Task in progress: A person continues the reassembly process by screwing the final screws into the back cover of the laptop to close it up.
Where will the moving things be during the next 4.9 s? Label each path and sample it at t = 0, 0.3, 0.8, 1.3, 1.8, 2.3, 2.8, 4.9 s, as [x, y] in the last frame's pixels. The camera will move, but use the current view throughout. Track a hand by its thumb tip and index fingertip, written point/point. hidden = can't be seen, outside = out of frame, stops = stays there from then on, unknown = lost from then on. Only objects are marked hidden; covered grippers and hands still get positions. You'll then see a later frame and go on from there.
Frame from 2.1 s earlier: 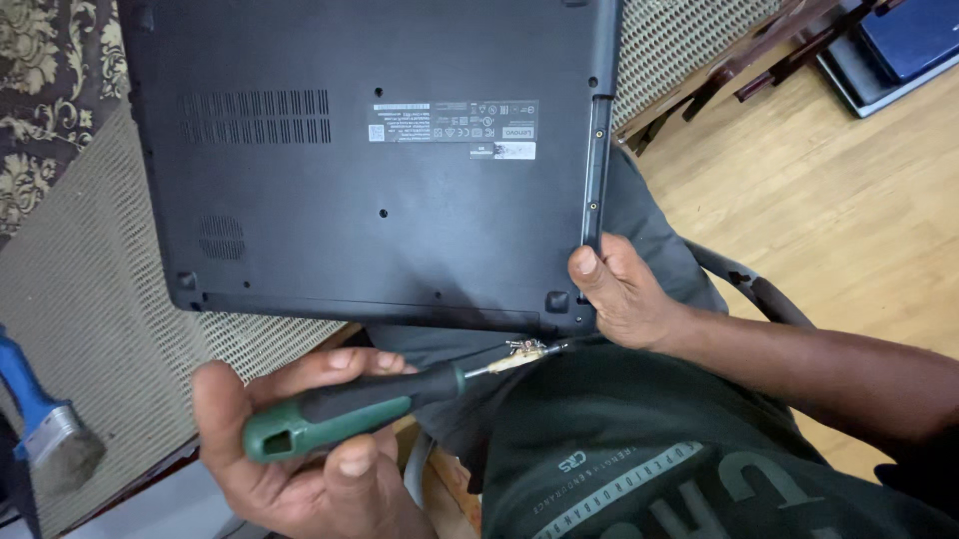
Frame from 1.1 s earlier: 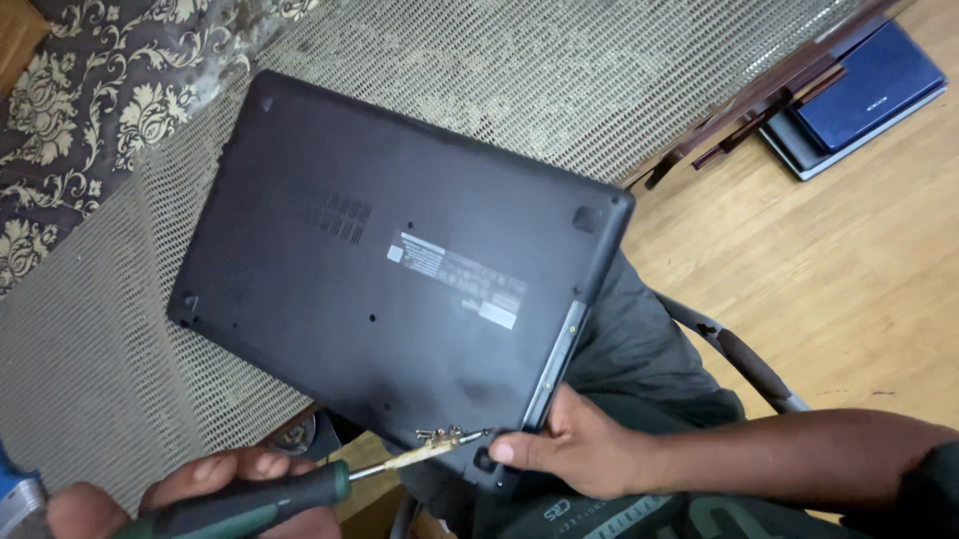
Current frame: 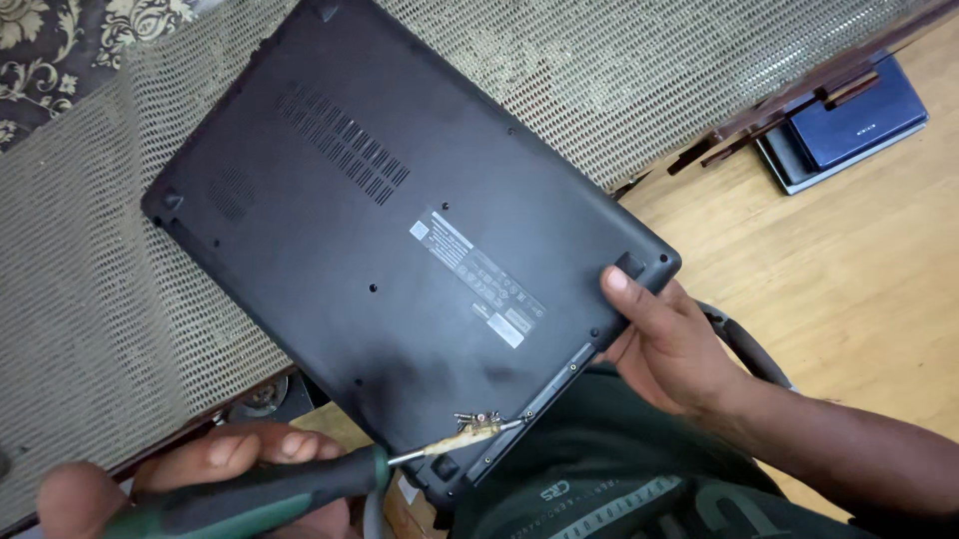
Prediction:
black laptop: [402, 240] [392, 242] [400, 260] [451, 288] [440, 292] [442, 294] [461, 295] [477, 284]
green and black screwdriver: [330, 478] [365, 459] [363, 430] [304, 454] [330, 467] outside outside [307, 503]
left hand: [80, 489]/[230, 457] [154, 455]/[292, 435] [169, 466]/[291, 413] [301, 524]/[112, 532] [356, 524]/outside outside outside outside/[298, 525]
right hand: [613, 282]/[581, 240] [604, 307]/[578, 260] [593, 337]/[565, 297] [609, 421]/[574, 370] [624, 424]/[579, 375] [656, 436]/[588, 382] [669, 443]/[599, 395] [831, 360]/[715, 325]

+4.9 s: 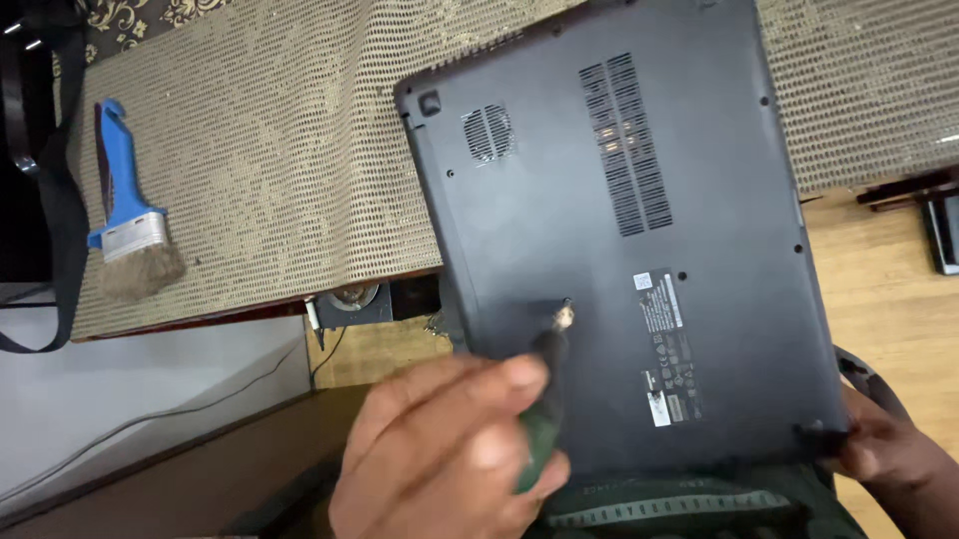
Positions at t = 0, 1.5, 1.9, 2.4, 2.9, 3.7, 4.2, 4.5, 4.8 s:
black laptop: [622, 252] [602, 227] stops
green and black screwdriver: [542, 382] [616, 414] [605, 449] [628, 433] [619, 449] [591, 442] [600, 456] [612, 437] [596, 454]
left hand: [553, 451]/[528, 399] [599, 295]/[588, 296] [623, 449]/[668, 518] [580, 520]/[662, 496] [634, 440]/[702, 472] [617, 478]/[680, 453] [625, 519]/[707, 489] [633, 427]/[711, 427] [626, 488]/[697, 451]
right hand: outside/[897, 369] [613, 363]/[569, 381] [631, 393]/[588, 376] [638, 306]/[657, 302] [629, 365]/[603, 371] [600, 418]/[566, 374] [620, 396]/[604, 374] [597, 358]/[589, 365] [606, 393]/[585, 378]

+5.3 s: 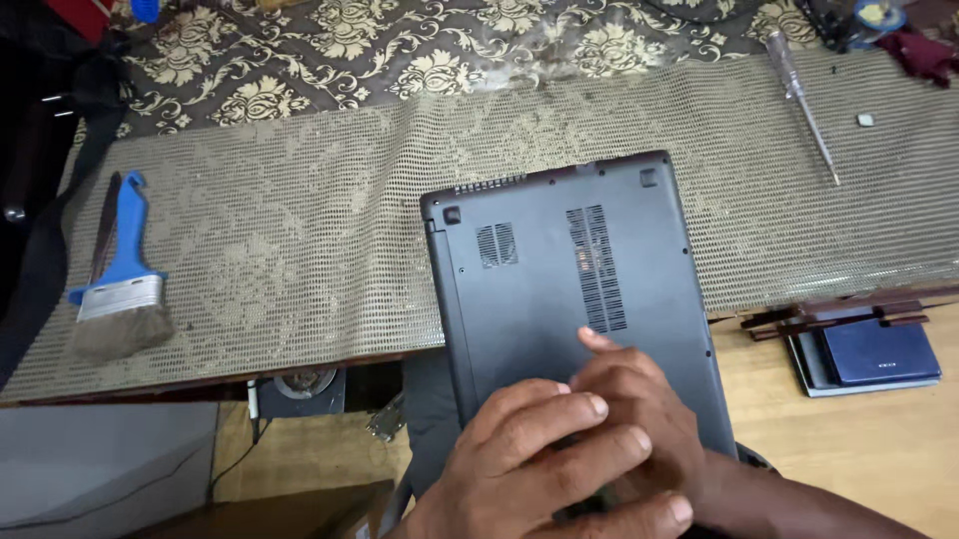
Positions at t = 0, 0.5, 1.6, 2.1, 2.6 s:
green and black screwdriver: [590, 503] [582, 500] [577, 488] [582, 488] [592, 483]
left hand: [639, 519]/[657, 481] [644, 493]/[643, 473] [616, 491]/[647, 427] [597, 412]/[575, 411] [635, 480]/[639, 439]
right hand: [599, 430]/[580, 434] [582, 465]/[557, 436] [568, 444]/[557, 396] [579, 454]/[570, 409] [599, 459]/[584, 433]

